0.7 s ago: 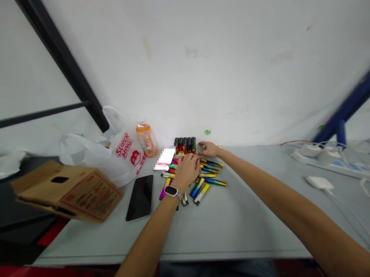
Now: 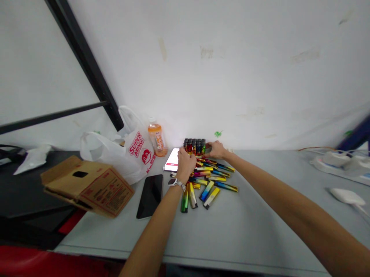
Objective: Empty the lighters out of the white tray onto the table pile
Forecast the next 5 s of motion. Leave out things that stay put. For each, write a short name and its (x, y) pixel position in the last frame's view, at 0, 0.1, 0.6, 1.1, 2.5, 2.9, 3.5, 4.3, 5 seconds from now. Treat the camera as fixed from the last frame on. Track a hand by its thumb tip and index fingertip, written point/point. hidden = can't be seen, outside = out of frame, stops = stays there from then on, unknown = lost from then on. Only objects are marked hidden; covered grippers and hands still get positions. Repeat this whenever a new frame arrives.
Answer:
white slotted lighter tray: (200, 155) (200, 156) (201, 156) (202, 157) (259, 179) stops
white slotted lighter tray: hidden hidden hidden hidden (237, 154) (237, 154) (237, 154) (210, 150) (204, 151)
bunch of colorful lighters: (195, 147) (195, 147) (198, 148) (200, 148) (244, 159) (243, 166) stops
left hand: (191, 155)/(187, 148) (192, 152)/(188, 148) (195, 152)/(192, 147) (199, 155)/(192, 146) (262, 162)/(251, 156) (256, 165)/(247, 158) (228, 157)/(235, 156) (219, 155)/(219, 156) (208, 151)/(207, 152)
right hand: (203, 157)/(205, 148) (203, 158)/(205, 148) (205, 159)/(207, 147) (207, 159)/(207, 147) (260, 154)/(252, 149) (255, 155)/(252, 154) unknown

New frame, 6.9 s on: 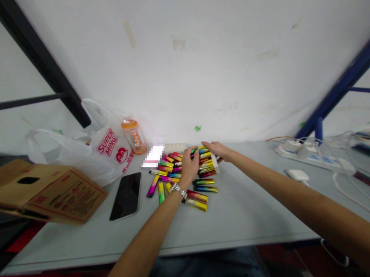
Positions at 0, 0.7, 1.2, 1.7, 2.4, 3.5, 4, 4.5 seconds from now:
white slotted lighter tray: (214, 162) (216, 162) (217, 161) (218, 160) (223, 159) (229, 157) hidden hidden
bunch of colorful lighters: (205, 162) (207, 162) (208, 163) (210, 163) (213, 163) (214, 165) stops
left hand: (197, 150)/(199, 148) (197, 151)/(199, 149) (200, 151)/(201, 150) (201, 151)/(200, 148) (205, 155)/(204, 154) (205, 155)/(205, 155) (211, 148)/(209, 149) (208, 150)/(205, 150)
right hand: (200, 143)/(204, 150) (204, 143)/(205, 150) (204, 147)/(208, 150) (203, 143)/(210, 150) (209, 143)/(212, 149) (217, 141)/(220, 147) unknown

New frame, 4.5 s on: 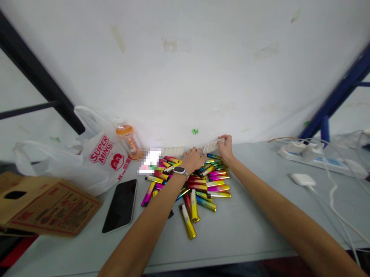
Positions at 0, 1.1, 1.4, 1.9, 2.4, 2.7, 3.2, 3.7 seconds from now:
white slotted lighter tray: hidden (200, 149) (193, 150) (193, 150) (191, 151) (198, 150) (205, 149) (205, 150)
white slotted lighter tray: (173, 152) (173, 152) (173, 152) (173, 152) (171, 151) (178, 150) (184, 149) (185, 151)
bunch of colorful lighters: (212, 172) (212, 172) (212, 172) (207, 176) (201, 177) (203, 175) (206, 173) (206, 175)
left hand: (206, 155)/(203, 154) (198, 158)/(195, 160) (196, 157)/(194, 159) (193, 161)/(191, 161) (185, 155)/(177, 157) (191, 155)/(184, 156) (194, 158)/(195, 154) (180, 162)/(185, 162)

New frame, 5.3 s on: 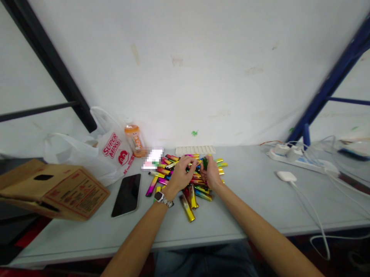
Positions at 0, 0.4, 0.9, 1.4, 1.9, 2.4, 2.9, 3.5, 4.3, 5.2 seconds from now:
green and yellow lighter: hidden (203, 163) (205, 163) (202, 160) (187, 148) (183, 144) stops
blue and yellow lighter: (189, 166) (188, 166) (190, 167) (187, 166) (182, 166) (180, 166) (181, 165) (172, 160) (183, 157) (186, 166)
gold metallic lighter: hidden hidden hidden hidden hidden hidden hidden (183, 155) (202, 160) (198, 165)
left hand: (196, 162)/(198, 166) (195, 162)/(197, 165) (197, 163)/(199, 165) (194, 161)/(196, 161) (188, 162)/(189, 165) (185, 162)/(186, 165) (185, 162)/(186, 164) (176, 156)/(175, 156) (188, 155)/(190, 161) (184, 153)/(187, 170)

